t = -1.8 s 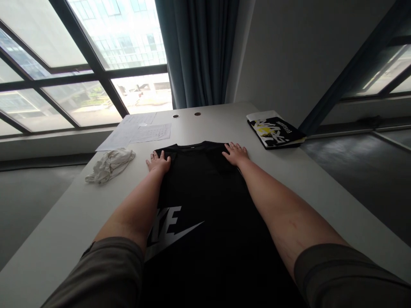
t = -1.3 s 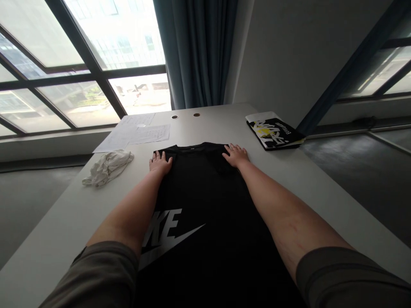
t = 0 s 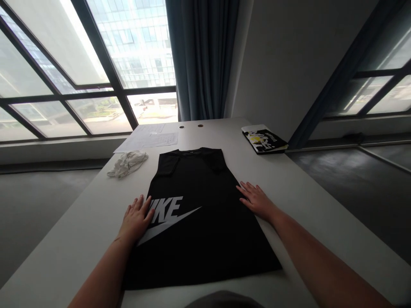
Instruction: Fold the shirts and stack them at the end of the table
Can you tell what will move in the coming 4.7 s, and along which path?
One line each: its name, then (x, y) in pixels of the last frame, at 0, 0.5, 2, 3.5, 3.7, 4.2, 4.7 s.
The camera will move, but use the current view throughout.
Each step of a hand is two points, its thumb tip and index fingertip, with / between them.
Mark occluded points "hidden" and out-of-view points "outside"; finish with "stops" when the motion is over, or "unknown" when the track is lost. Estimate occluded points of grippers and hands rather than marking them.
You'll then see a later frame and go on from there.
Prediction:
left hand: (151, 210)/(149, 198) (137, 235)/(134, 235) (140, 238)/(140, 228) (144, 264)/(151, 257) (163, 269)/(169, 259) (180, 233)/(181, 214) (183, 240)/(186, 218)
right hand: (241, 198)/(236, 187) (246, 215)/(240, 202) (223, 192)/(220, 190) (175, 150)/(177, 152) (183, 156)/(183, 156) (183, 160)/(185, 155) (174, 176)/(173, 168)

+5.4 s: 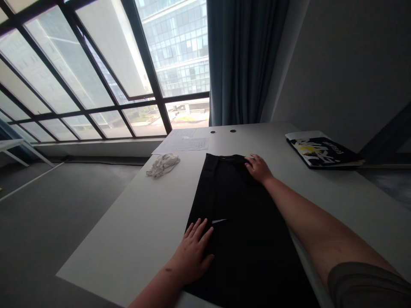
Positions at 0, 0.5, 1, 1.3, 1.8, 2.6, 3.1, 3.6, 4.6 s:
black Nike T-shirt: (234, 219) (238, 218) (240, 219) (231, 220) (221, 206) (221, 206) (221, 206) (221, 206) (233, 216)
left hand: (211, 257)/(216, 229) outside/(324, 307) (279, 304)/(283, 300) (233, 299)/(240, 296) (225, 264)/(229, 239) (239, 244)/(238, 223) (240, 239)/(237, 216) (240, 221)/(239, 203) (201, 243)/(209, 233)
right hand: (247, 165)/(245, 159) (261, 170)/(255, 166) (257, 160)/(250, 159) (231, 156)/(228, 156) (227, 168)/(227, 162) (230, 164)/(231, 158) (237, 155)/(238, 152) (249, 199)/(245, 187) (274, 233)/(254, 217)

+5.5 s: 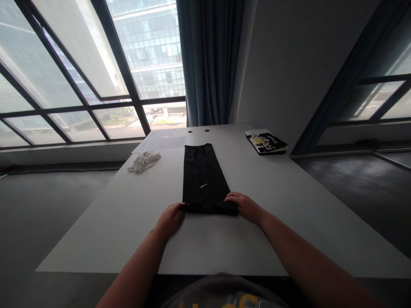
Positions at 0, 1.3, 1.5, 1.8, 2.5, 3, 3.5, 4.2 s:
black Nike T-shirt: (205, 181) (205, 184) (204, 183) (205, 184) (205, 191) (203, 194) (203, 191) (204, 184)
left hand: (183, 209)/(187, 206) (183, 189)/(183, 186) (183, 191)/(182, 184) (181, 208)/(181, 199) (179, 222)/(181, 215) (183, 206)/(182, 197) (179, 200)/(180, 198) (181, 197)/(184, 196)
right hand: (234, 206)/(224, 203) (228, 192)/(225, 185) (227, 195)/(224, 185) (231, 205)/(232, 197) (235, 224)/(228, 214) (229, 210)/(226, 202) (227, 199)/(224, 196) (193, 199)/(186, 194)

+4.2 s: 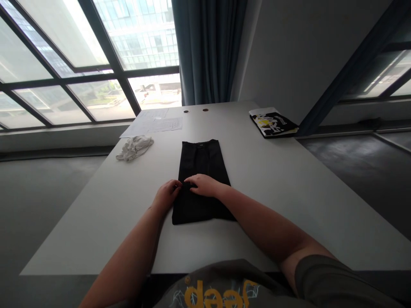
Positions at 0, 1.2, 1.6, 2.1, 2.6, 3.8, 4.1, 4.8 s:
black Nike T-shirt: (204, 174) (204, 177) (204, 172) (205, 175) (207, 173) (207, 182) (208, 190) (208, 196)
left hand: (179, 188)/(182, 186) (190, 196)/(187, 183) (180, 188)/(180, 182) (178, 187)/(180, 184) (190, 197)/(187, 184) (193, 202)/(190, 187) (192, 215)/(189, 198) (185, 171)/(184, 163)
right hand: (192, 190)/(184, 184) (208, 200)/(208, 184) (193, 188)/(188, 178) (193, 188)/(190, 184) (193, 187)/(192, 181) (231, 192)/(231, 180) (235, 202)/(232, 188) (222, 173)/(220, 164)

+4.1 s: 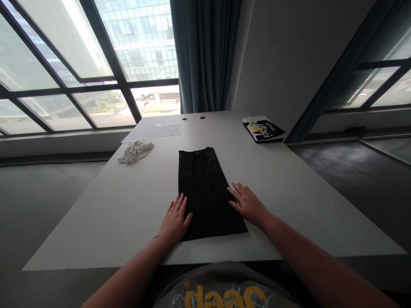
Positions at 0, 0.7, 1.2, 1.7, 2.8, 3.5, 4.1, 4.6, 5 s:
left hand: (189, 214)/(187, 198) (183, 173)/(182, 166) (185, 158)/(182, 153) (184, 154)/(183, 148) (177, 183)/(184, 181) (196, 172)/(196, 166) (190, 165)/(187, 158) (182, 179)/(182, 169) (181, 174)/(180, 165)
right hand: (230, 202)/(227, 189) (218, 175)/(216, 167) (208, 153)/(207, 149) (211, 148)/(208, 146) (223, 176)/(217, 170) (207, 170)/(203, 165) (209, 163)/(210, 157) (220, 174)/(216, 165) (218, 169)/(216, 161)

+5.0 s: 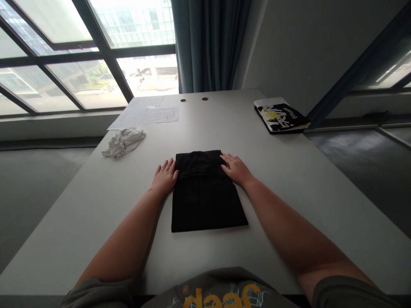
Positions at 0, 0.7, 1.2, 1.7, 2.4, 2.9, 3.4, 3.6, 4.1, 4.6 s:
black Nike T-shirt: (205, 190) (205, 190) (205, 190) (205, 190) (205, 190) (205, 190) (205, 190) (203, 184) (203, 177) (203, 176)
left hand: (177, 172)/(176, 160) (186, 164)/(186, 154) (190, 162)/(187, 153) (160, 163)/(159, 156) (159, 167)/(153, 160) (165, 181)/(162, 169) (182, 234)/(189, 206) (178, 222)/(190, 208) (171, 205)/(183, 195) (182, 194)/(187, 188)
right hand: (222, 166)/(219, 156) (215, 163)/(213, 151) (208, 163)/(210, 152) (235, 160)/(237, 151) (233, 169)/(232, 158) (235, 174)/(233, 163) (235, 229)/(222, 209) (237, 218)/(221, 204) (242, 201)/(226, 193) (229, 201)/(216, 191)

